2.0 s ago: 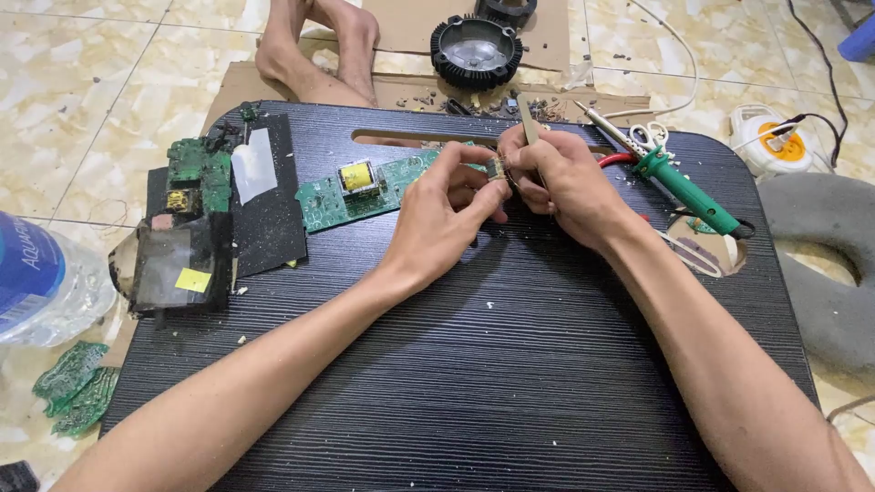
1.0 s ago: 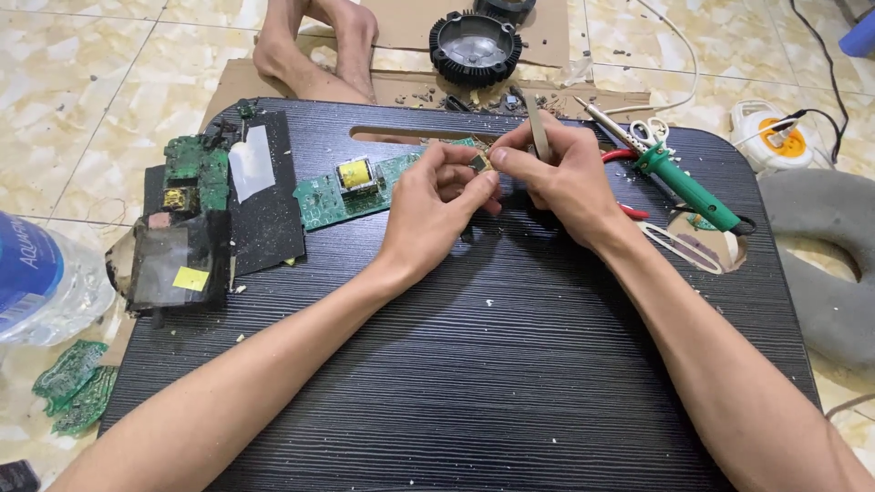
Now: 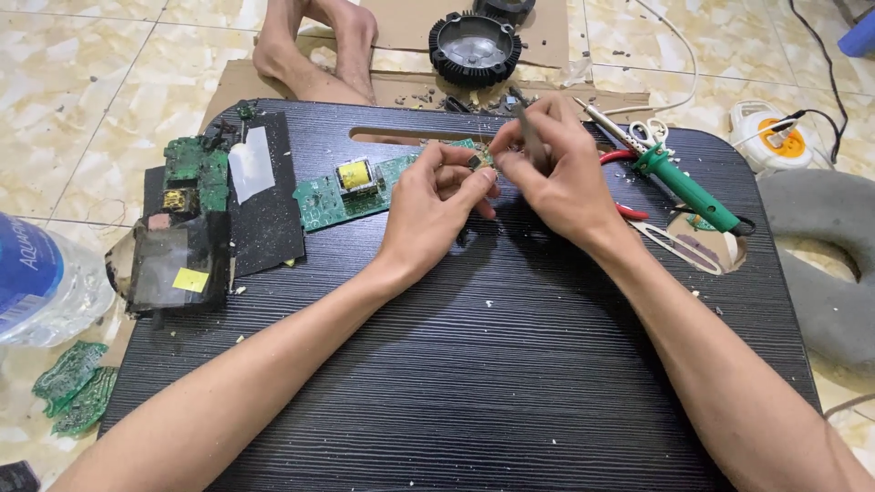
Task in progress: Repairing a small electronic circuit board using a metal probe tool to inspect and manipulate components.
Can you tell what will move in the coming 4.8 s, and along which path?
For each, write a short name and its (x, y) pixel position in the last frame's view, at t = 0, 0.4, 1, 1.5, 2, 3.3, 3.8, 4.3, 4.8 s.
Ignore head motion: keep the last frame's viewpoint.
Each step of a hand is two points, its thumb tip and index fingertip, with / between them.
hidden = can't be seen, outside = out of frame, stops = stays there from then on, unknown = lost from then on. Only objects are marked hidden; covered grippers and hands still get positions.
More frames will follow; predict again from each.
metal tweezers: (535, 144) (541, 152) (568, 130) (528, 172) (567, 140) (582, 127) (529, 139) (527, 142) (526, 147)
left hand: (489, 176)/(481, 165) (487, 178)/(477, 167) (490, 175)/(481, 162) (488, 178)/(477, 163) (485, 173)/(479, 158) (474, 170)/(483, 153) (473, 178)/(492, 147) (475, 183)/(487, 150) (485, 163)/(484, 134)
right hand: (502, 156)/(496, 154) (500, 163)/(518, 160) (529, 133)/(527, 114) (495, 159)/(480, 141) (538, 126)/(539, 114) (547, 131)/(540, 125) (502, 151)/(501, 138) (492, 152)/(490, 145) (497, 161)/(494, 152)

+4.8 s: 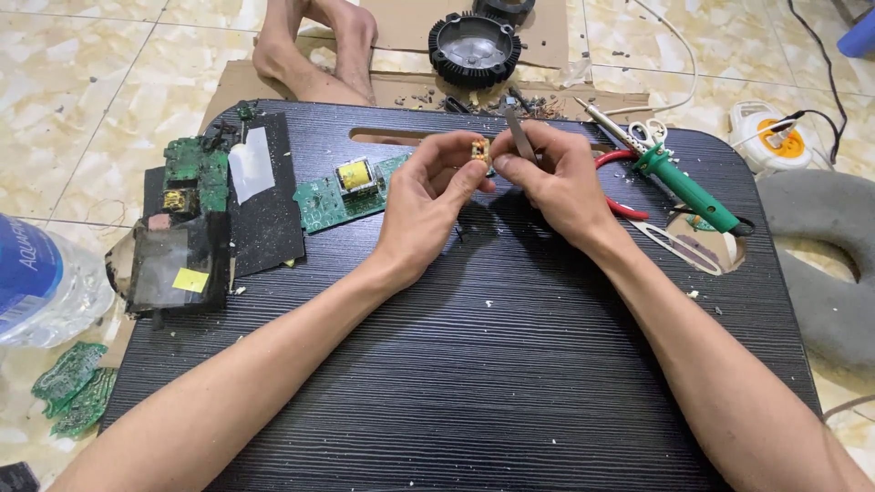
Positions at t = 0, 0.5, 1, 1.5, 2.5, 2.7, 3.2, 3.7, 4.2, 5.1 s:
small yellow transformer coil: (480, 150) (476, 152) (474, 152) (468, 150) (433, 145) (430, 146) (472, 152) (468, 149) (468, 149) (477, 158)
metal tweezers: (525, 148) (530, 144) (532, 143) (540, 141) (507, 179) (547, 212) (552, 149) (535, 132) stops
left hand: (485, 163)/(483, 134) (479, 165)/(472, 138) (478, 165)/(470, 139) (474, 162)/(462, 137) (450, 146)/(420, 140) (446, 146)/(417, 141) (481, 172)/(465, 153) (469, 162)/(464, 134) (472, 166)/(456, 139) (476, 173)/(469, 141)
right hand: (496, 161)/(493, 152) (505, 160)/(496, 156) (508, 159)/(499, 154) (511, 154)/(504, 145) (482, 190)/(492, 217) (511, 195)/(551, 227) (590, 80)/(535, 133) (525, 123)/(527, 125) (524, 123)/(526, 124) (527, 115)/(522, 133)

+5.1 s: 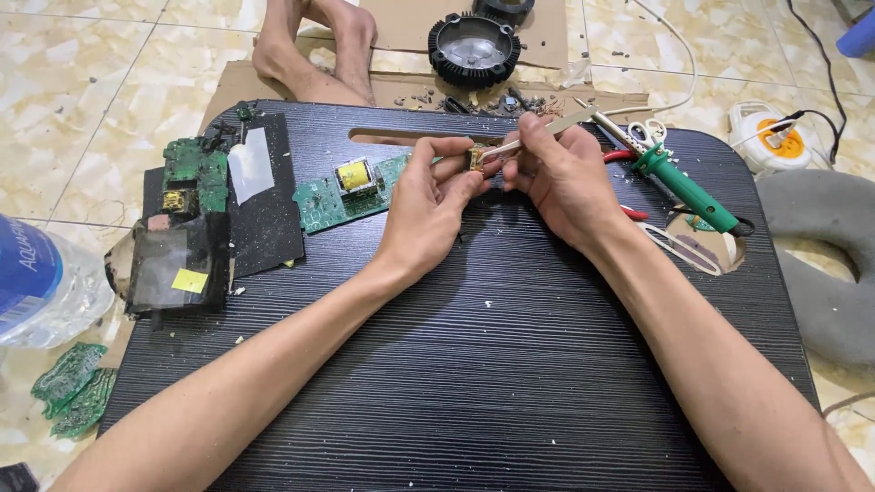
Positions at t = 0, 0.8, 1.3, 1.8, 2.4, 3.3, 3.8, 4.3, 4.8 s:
small yellow transformer coil: (477, 159) (479, 156) (479, 165) (487, 172) stops
metal tweezers: (539, 134) (550, 132) (542, 137) (554, 131) (541, 151) (550, 151) (547, 152) (559, 144) (566, 142)
left hand: (475, 173)/(469, 141) (477, 170)/(476, 146) (490, 174)/(489, 138) (503, 185)/(494, 156) (502, 192)/(484, 168) (506, 193)/(490, 166) (505, 183)/(486, 167) (499, 182)/(484, 163) (506, 183)/(487, 167)
right hand: (527, 114)/(523, 133) (539, 113)/(536, 130) (528, 122)/(533, 130) (554, 110)/(549, 131) (492, 166)/(494, 158) (516, 151)/(518, 128) (495, 168)/(512, 145) (501, 149)/(521, 127) (510, 136)/(533, 123)

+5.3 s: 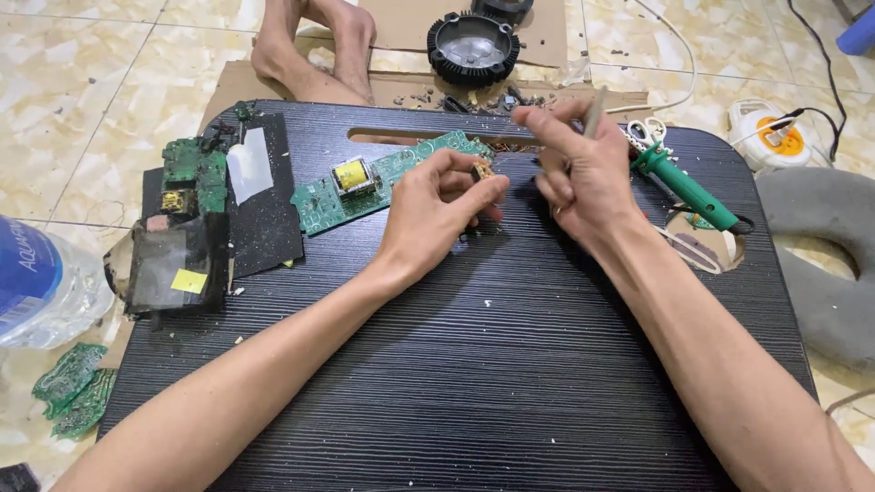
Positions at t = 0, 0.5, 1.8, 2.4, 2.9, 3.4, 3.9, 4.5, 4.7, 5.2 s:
small yellow transformer coil: (483, 171) (485, 173) (481, 167) (479, 166) (479, 161) (477, 157) (476, 150) (478, 157) stops
metal tweezers: (585, 137) (618, 124) (557, 155) (542, 163) (537, 162) (573, 160) (552, 162) (537, 161) stops
left hand: (506, 183)/(489, 168) (504, 192)/(490, 174) (499, 181)/(487, 166) (503, 178)/(485, 162) (490, 171)/(480, 154) (487, 170)/(483, 145) (487, 163)/(486, 134) (483, 174)/(480, 134) (488, 175)/(481, 144) (494, 164)/(486, 136)
right hand: (532, 112)/(560, 116) (570, 96)/(599, 110) (518, 120)/(526, 113) (507, 125)/(507, 133) (509, 123)/(506, 134) (571, 104)/(570, 112) (524, 121)/(526, 117) (494, 143)/(493, 138) (496, 141)/(495, 141) (494, 149)/(491, 149)

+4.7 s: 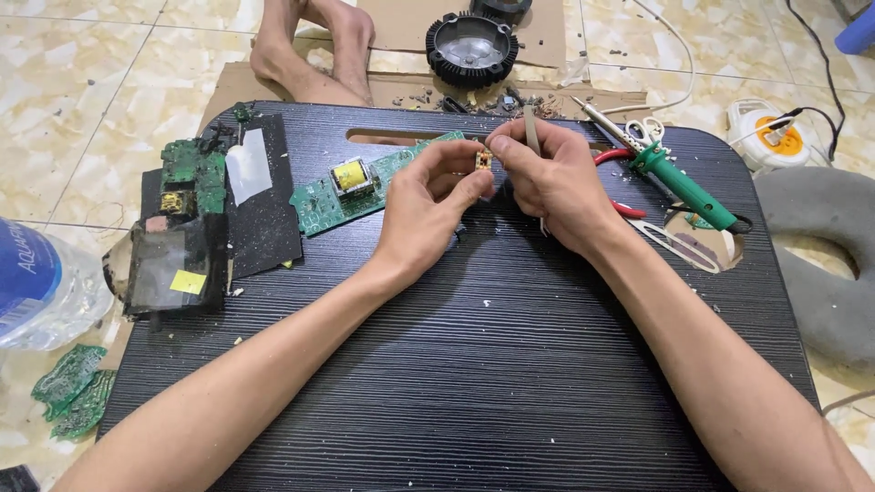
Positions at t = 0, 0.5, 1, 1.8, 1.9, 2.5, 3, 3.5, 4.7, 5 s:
small yellow transformer coil: (483, 160) (481, 155) (477, 153) (482, 155) (483, 155) (479, 149) (470, 149) (458, 152) stops
metal tweezers: (536, 159) (531, 160) (532, 163) (533, 164) (533, 161) (534, 158) (536, 159) (535, 160) (549, 118) (538, 131)
left hand: (488, 174)/(480, 144) (493, 163)/(485, 136) (481, 159)/(479, 139) (493, 170)/(487, 138) (495, 172)/(486, 133) (481, 161)/(481, 127) (481, 162)/(472, 132) (467, 163)/(456, 138) (474, 169)/(462, 147) (471, 171)/(461, 143)
right hand: (496, 141)/(495, 140) (494, 148)/(490, 149) (489, 166)/(491, 159) (490, 164)/(492, 155) (490, 160)/(492, 152) (494, 165)/(499, 156) (507, 155)/(502, 150) (496, 157)/(497, 151) (548, 111)/(546, 119) (521, 122)/(533, 117)

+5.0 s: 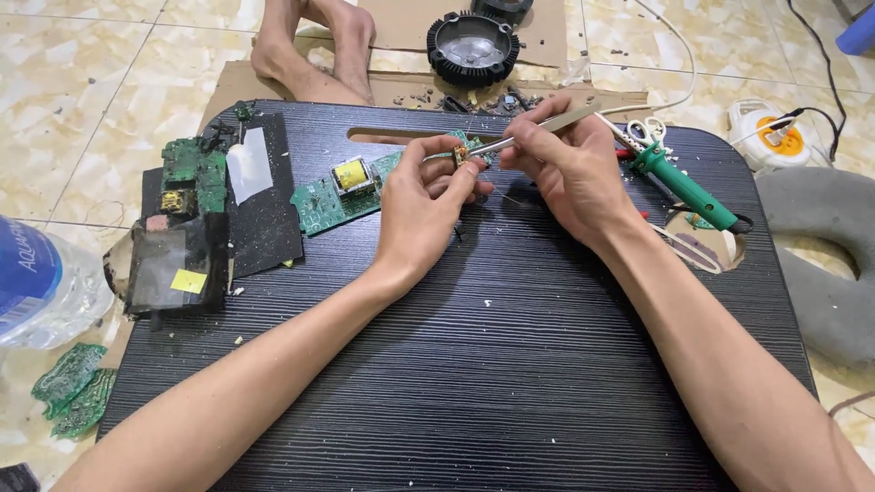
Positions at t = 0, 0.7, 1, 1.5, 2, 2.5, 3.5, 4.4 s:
small yellow transformer coil: (461, 156) (467, 159) (473, 162) (464, 153) (474, 162) (483, 155) stops
metal tweezers: (537, 130) (540, 129) (531, 132) (557, 151) (534, 164) (529, 142) (531, 163) (525, 166)
left hand: (470, 170)/(460, 143) (471, 174)/(467, 142) (474, 179)/(472, 145) (476, 163)/(465, 143) (482, 175)/(486, 152) stops
right hand: (520, 121)/(532, 116) (529, 122)/(537, 118) (527, 119)/(530, 121) (542, 107)/(520, 121) (488, 162)/(478, 145) (500, 145)/(491, 143) (499, 150)/(488, 140) (495, 159)/(490, 146)

